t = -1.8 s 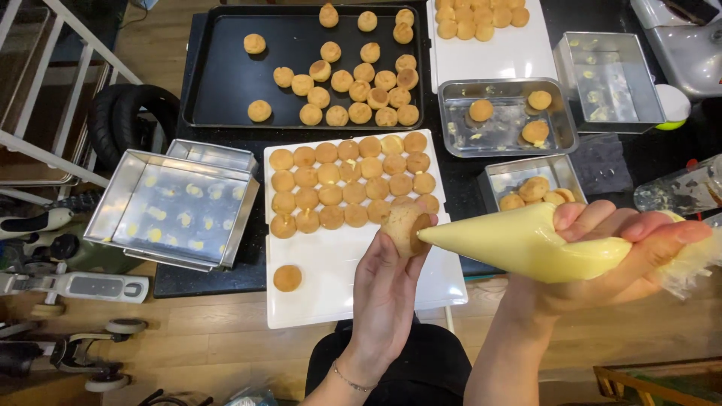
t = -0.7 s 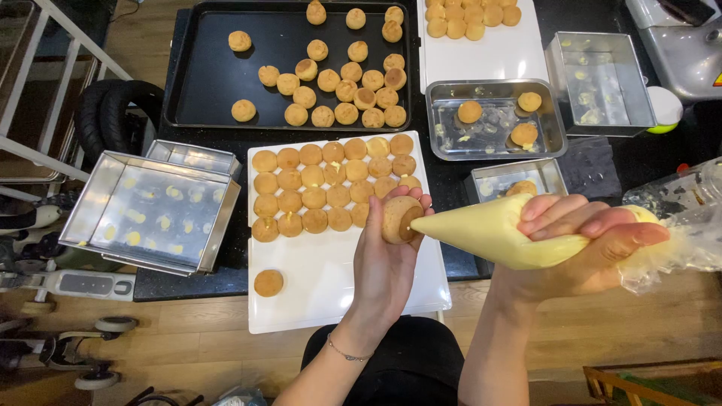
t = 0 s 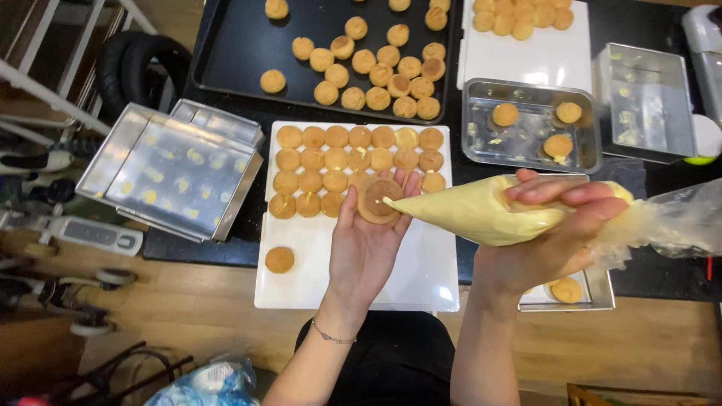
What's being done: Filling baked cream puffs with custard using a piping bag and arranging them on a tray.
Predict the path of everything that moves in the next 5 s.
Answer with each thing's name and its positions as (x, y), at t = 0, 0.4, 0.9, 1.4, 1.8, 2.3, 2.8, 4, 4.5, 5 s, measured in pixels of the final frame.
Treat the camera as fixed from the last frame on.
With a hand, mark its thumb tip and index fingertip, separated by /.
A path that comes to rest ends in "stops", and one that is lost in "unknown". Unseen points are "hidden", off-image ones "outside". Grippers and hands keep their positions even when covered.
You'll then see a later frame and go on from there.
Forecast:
piping bag of yellow custard: (502, 210) (506, 201) (478, 206) (486, 227) (533, 245) (588, 271) (620, 270) (676, 264) outside (705, 319)
golden cream puff: (380, 201) (252, 226) (264, 237) (268, 233) stops
left hand: (349, 189)/(388, 169) (246, 226)/(256, 210) (286, 240)/(253, 224) (284, 281)/(259, 242) (274, 259)/(253, 231) (288, 270)/(256, 221) (418, 157)/(416, 144) (517, 138)/(544, 114) (524, 195)/(526, 174) (509, 193)/(528, 169)
right hand: (613, 217)/(565, 204) (609, 182)/(582, 184) (556, 189)/(537, 189) (558, 204)/(544, 198) (584, 235)/(574, 226) (636, 260)/(626, 263) (674, 266)/(666, 258) outside outside outside

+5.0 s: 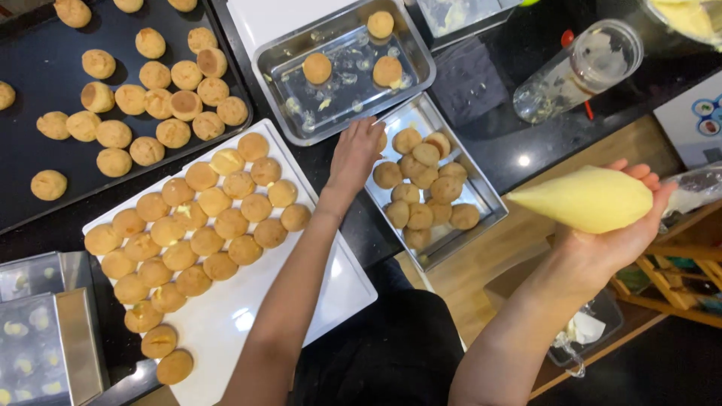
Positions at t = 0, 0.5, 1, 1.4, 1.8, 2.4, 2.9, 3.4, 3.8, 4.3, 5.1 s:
piping bag of yellow custard: (591, 200) (614, 225) (628, 250) (647, 264) (635, 245) (435, 243) (351, 269) (331, 261) (323, 261) (317, 259) (321, 248)
golden cream puff: hidden hidden hidden (414, 190) (442, 214) (296, 262) (246, 289) (220, 298) (218, 295) (212, 297) (215, 291)
left hand: (379, 154)/(382, 123) (382, 185)/(391, 151) (424, 223)/(426, 194) (442, 216)/(428, 186) (446, 229)/(437, 197) (278, 273)/(304, 243) (227, 301)/(252, 264) (194, 315)/(232, 268) (192, 312)/(227, 266) (185, 314)/(218, 263) (185, 315)/(216, 257)
right hand: (677, 187)/(654, 187) (705, 223)/(675, 220) outside/(700, 257) outside/(720, 274) outside/(720, 257) (572, 249)/(513, 238) (491, 259)/(420, 255) (468, 236)/(398, 237) (452, 239)/(390, 234) (439, 231)/(385, 224) (431, 212)/(382, 212)

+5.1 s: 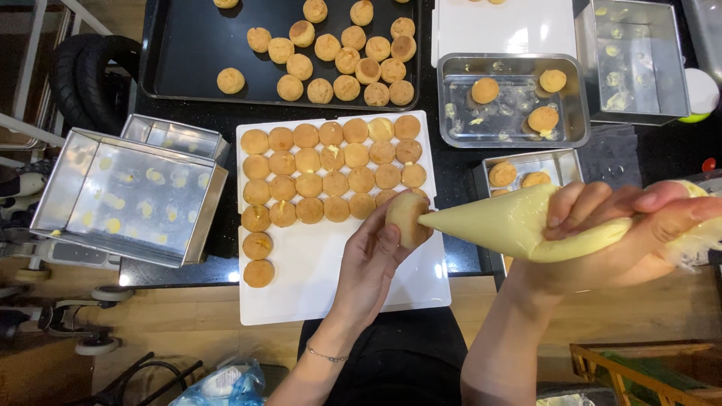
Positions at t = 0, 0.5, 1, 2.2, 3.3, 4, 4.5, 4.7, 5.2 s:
piping bag of yellow custard: (530, 223) (503, 222) (504, 223) (498, 199) (432, 278) (393, 289) (454, 208) (470, 179) (501, 174)
golden cream puff: (407, 219) (394, 226) (393, 224) (261, 249) (259, 238) stops
left hand: (391, 224)/(409, 195) (371, 205)/(402, 197) (368, 204)/(402, 195) (275, 249)/(251, 227) (290, 253)/(228, 221) (441, 237)/(463, 212) (485, 84)/(490, 108) (492, 77)/(485, 105) (425, 79)/(434, 65)
right hand: (705, 226)/(626, 213) (642, 211)/(575, 195) (650, 208)/(579, 197) (587, 177)/(552, 204) (468, 238)/(488, 207) (441, 233)/(416, 227) (474, 149)/(466, 152) (501, 135)/(495, 100) (547, 149)/(524, 150)

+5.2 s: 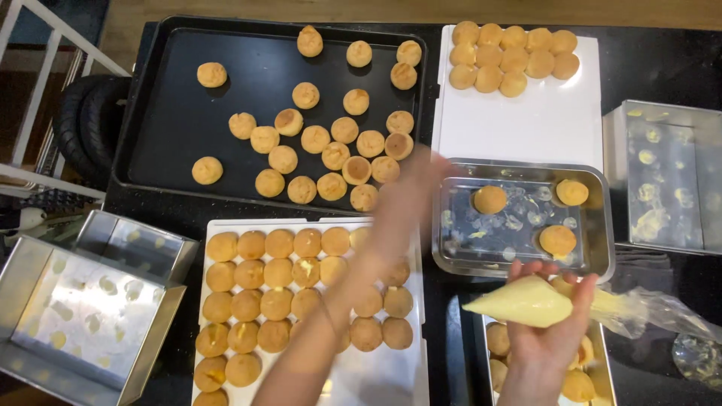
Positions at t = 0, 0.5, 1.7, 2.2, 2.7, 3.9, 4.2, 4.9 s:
piping bag of yellow custard: (539, 302) (569, 318) outside outside outside outside outside outside
golden cream puff: (370, 143) (367, 123) outside outside outside outside outside (303, 363)
left hand: (447, 204)/(458, 185) (380, 139)/(367, 115) outside outside outside (316, 401)/(358, 381) (286, 393)/(321, 378) (325, 369)/(297, 345)
right hand: (597, 281)/(567, 279) (640, 297)/(608, 315) outside outside outside outside outside outside

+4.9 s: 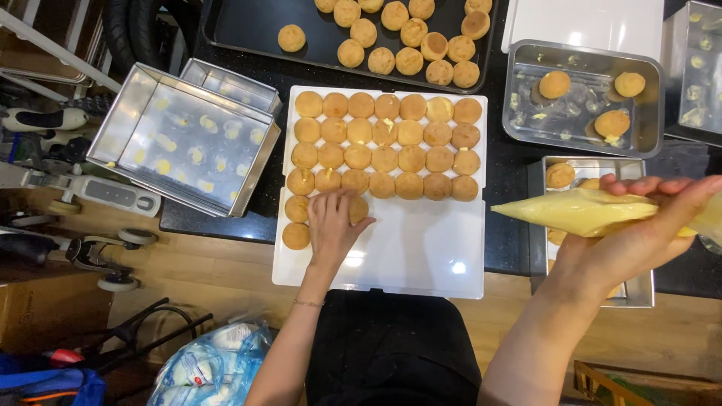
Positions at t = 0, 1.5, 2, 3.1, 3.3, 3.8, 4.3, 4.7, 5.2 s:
piping bag of yellow custard: (589, 212) (539, 156) (560, 129) (585, 234) (617, 231) (627, 226) (616, 213) (600, 201) (587, 187)
golden cream puff: (355, 209) hidden (365, 191) stops
golden cream puff: (326, 3) outside outside (478, 210) (528, 217) (598, 217) (565, 196) (551, 187) (516, 167)
left hand: (371, 220)/(352, 193) outside outside (439, 201)/(461, 175) (473, 210)/(484, 172) (518, 224)/(509, 166) (475, 174)/(506, 149) (473, 165)/(494, 143) (457, 138)/(486, 132)
right hand: (709, 198)/(651, 209) (604, 125)/(573, 138) (644, 110)/(601, 117) outside/(683, 244) outside/(718, 239) outside outside/(709, 200) outside/(687, 187) outside/(678, 169)

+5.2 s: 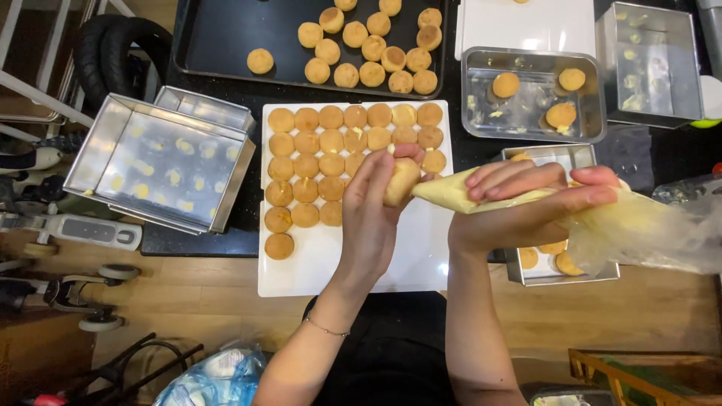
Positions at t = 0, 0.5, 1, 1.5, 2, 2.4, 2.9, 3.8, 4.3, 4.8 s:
piping bag of yellow custard: (496, 194) (506, 188) (500, 188) (717, 285) outside outside outside outside outside outside
golden cream puff: (400, 182) (398, 179) (388, 176) (593, 183) outside outside outside outside outside outside
left hand: (385, 159)/(414, 152) (379, 158)/(406, 157) (408, 176)/(404, 144) (606, 170)/(622, 147) outside outside outside outside outside outside
right hand: (608, 204)/(566, 172) (599, 178)/(551, 168) (584, 167)/(555, 157) outside outside outside outside outside outside outside

